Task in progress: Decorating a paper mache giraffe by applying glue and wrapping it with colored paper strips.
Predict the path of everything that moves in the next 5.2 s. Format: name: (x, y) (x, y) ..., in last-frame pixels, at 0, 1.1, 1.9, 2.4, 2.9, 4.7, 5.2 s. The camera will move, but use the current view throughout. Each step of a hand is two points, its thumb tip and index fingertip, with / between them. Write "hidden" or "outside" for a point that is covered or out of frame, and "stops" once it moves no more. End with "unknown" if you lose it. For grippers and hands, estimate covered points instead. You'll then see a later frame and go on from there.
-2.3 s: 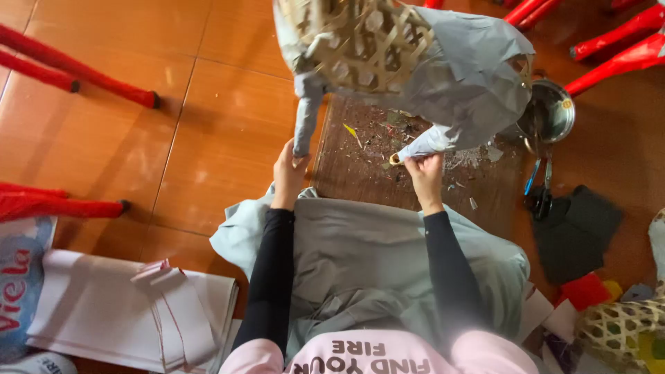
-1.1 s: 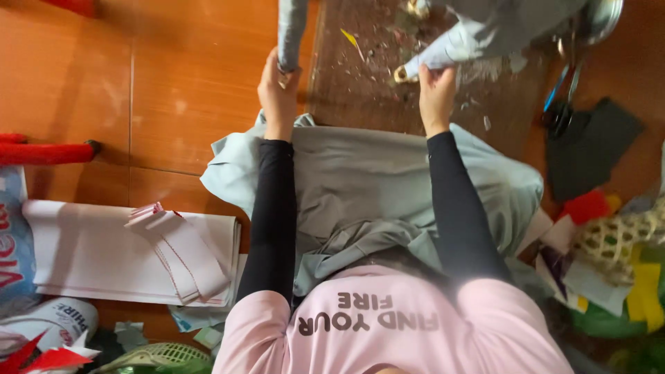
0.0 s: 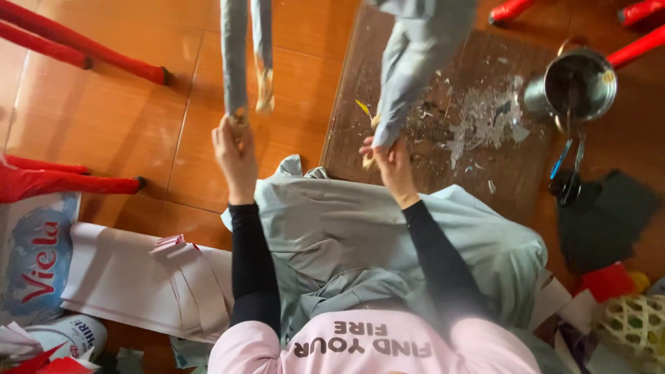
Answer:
paper-covered bamboo giraffe: (421, 26) (299, 30) stops
black paper sheet: (605, 220) (605, 220) (605, 220) (605, 220) (628, 208) (419, 160) (419, 160)
left hand: (250, 127)/(232, 113) (391, 265)/(386, 264) (409, 214)/(395, 217) (406, 206)/(394, 212) (412, 210)/(400, 216) (342, 228)/(350, 196) (357, 210)/(361, 187)
right hand: (375, 147)/(380, 130) (435, 186)/(424, 163) (565, 195)/(567, 196) (585, 180)/(617, 175) (617, 190)/(618, 192) outside unknown

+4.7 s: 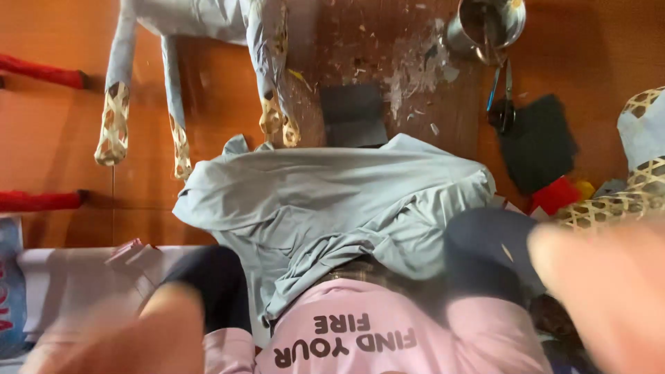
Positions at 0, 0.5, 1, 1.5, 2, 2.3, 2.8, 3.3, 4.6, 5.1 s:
long red paper strip with white back: (131, 314) (131, 314) (131, 314) (131, 314) (131, 314) (179, 317) (163, 274) (275, 153) (335, 149) (329, 142)
left hand: (217, 187)/(219, 151) (243, 169)/(239, 142) (200, 178)/(183, 157) (137, 301)/(139, 301) (122, 295)/(118, 293) (144, 303)/(140, 299) (133, 261)/(133, 256) (260, 145)/(264, 134) (313, 144)/(320, 129) (315, 153)/(323, 142)

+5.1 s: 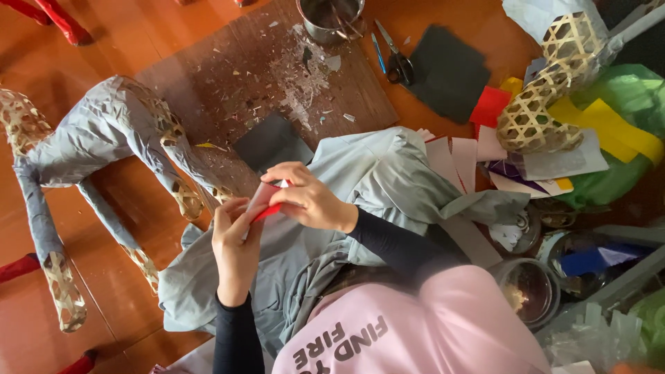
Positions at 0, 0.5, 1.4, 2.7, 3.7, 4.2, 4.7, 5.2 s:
paper-covered bamboo giraffe: (88, 135) (88, 135) (88, 135) (88, 135) (88, 135) (88, 135) (88, 135) (170, 148)
black paper sheet: (272, 142) (272, 142) (272, 142) (269, 163) (262, 203) (231, 192) (241, 186) (256, 180)
long red paper strip with white back: (265, 201) (258, 219) (343, 217) stops
left hand: (259, 215)/(259, 204) (188, 224)/(188, 226) (231, 222)/(231, 214) (253, 199)/(257, 186) (224, 216)/(240, 196) (235, 206)/(224, 193) (235, 182)/(233, 177) (239, 162)/(226, 154)
right hand: (279, 207)/(275, 200) (298, 178)/(296, 176) (403, 131)/(403, 130) (300, 162)/(284, 156) (298, 179)/(276, 169) (242, 180)/(248, 173) (244, 173)/(247, 163) (241, 167)/(243, 156)

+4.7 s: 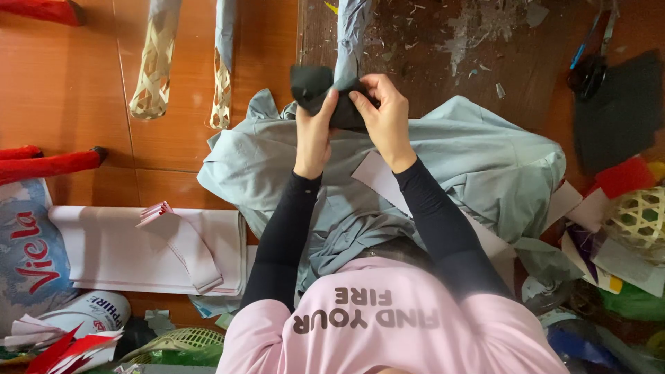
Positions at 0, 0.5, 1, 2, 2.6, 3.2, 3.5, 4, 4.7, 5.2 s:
paper-covered bamboo giraffe: (351, 31) (351, 33) (345, 34) outside outside outside outside outside outside outside
black paper sheet: (332, 99) (351, 103) (358, 108) (352, 104) (351, 107) (358, 97) (361, 96) (355, 91) (349, 93) (348, 94)
metal glue pot: outside outside outside outside outside outside outside outside outside (553, 15)
wooden glue sticks: outside outside outside outside outside outside outside outside outside (580, 49)
left hand: (333, 92)/(330, 83) (355, 75)/(341, 52) (364, 89)/(343, 55) (364, 85)/(355, 60) (365, 88)/(370, 87) (366, 83)/(369, 84) (369, 79)/(373, 72) (364, 79)/(366, 76) (354, 80)/(351, 55) (355, 76)/(357, 57)
right hand: (353, 91)/(362, 83) (353, 82)/(362, 71) (370, 143)/(368, 131) (370, 95)/(373, 86) (377, 96)/(370, 76) (608, 1)/outside (595, 4)/outside outside outside (593, 60)/(581, 51)

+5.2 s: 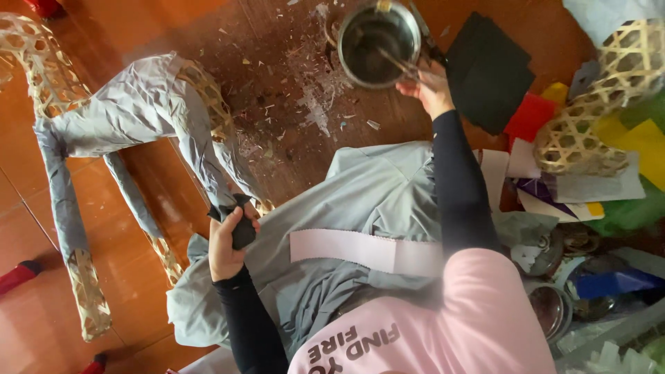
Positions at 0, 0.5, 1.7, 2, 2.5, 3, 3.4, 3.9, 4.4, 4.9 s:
paper-covered bamboo giraffe: (130, 109) (126, 131) (125, 134) (122, 132) (125, 137) (209, 186) (206, 183) (110, 137) (126, 131) (125, 129)
black paper sheet: (239, 225) (237, 235) (235, 231) (235, 229) (237, 230) (228, 224) (225, 224) (236, 237) stops
long red paper strip with white back: (366, 250) (366, 250) (366, 250) (366, 250) (366, 250) (331, 251) (332, 223) (371, 244) (431, 138) (416, 158)
metal glue pot: (379, 45) (380, 60) stops
wooden glue sticks: (403, 66) (406, 88) (372, 106) (372, 136) (406, 88) hidden hidden hidden (422, 61) (422, 61)
left hand: (238, 209)/(235, 191) (227, 210)/(239, 207) (228, 205)/(236, 207) (228, 205)/(234, 207) (229, 206)/(235, 206) (222, 202)/(227, 201) (220, 204)/(225, 202) (234, 215)/(232, 208) (242, 217)/(240, 208) (235, 210)/(244, 212)
right hand: (421, 65)/(410, 62) (411, 109)/(434, 75) (390, 126)/(384, 116) (396, 167)/(391, 157) (451, 104)/(444, 99) (320, 256)/(307, 230) (329, 222)/(324, 214) (375, 57)/(377, 56) (343, 92)/(350, 64) (293, 132)/(278, 113)

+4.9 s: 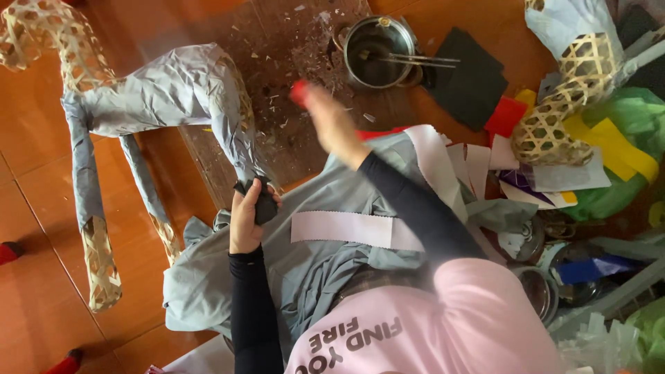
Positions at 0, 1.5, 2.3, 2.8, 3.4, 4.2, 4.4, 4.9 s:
paper-covered bamboo giraffe: (161, 91) (166, 93) (229, 142) (238, 152) (238, 152) (237, 145) (235, 142) (205, 121)
black paper sheet: (262, 203) (259, 213) (267, 212) (272, 212) (272, 212) (277, 209) stops
long red paper strip with white back: (421, 140) (349, 180) (308, 179) (298, 188) (300, 168) (305, 167) (307, 166) (305, 157)
left hand: (256, 180)/(263, 185) (233, 182)/(244, 164) (231, 215)/(244, 205) (247, 206)/(250, 206) (248, 206)/(253, 208) (286, 190)/(252, 173) (285, 191)/(254, 174) (277, 188)/(260, 176)
right hand: (315, 109)/(303, 89) (259, 207)/(239, 194) (256, 210)/(233, 199) (303, 199)/(301, 221) (281, 186)/(281, 175) (284, 185)/(281, 176) (284, 184)/(283, 174) (304, 165)/(304, 152)

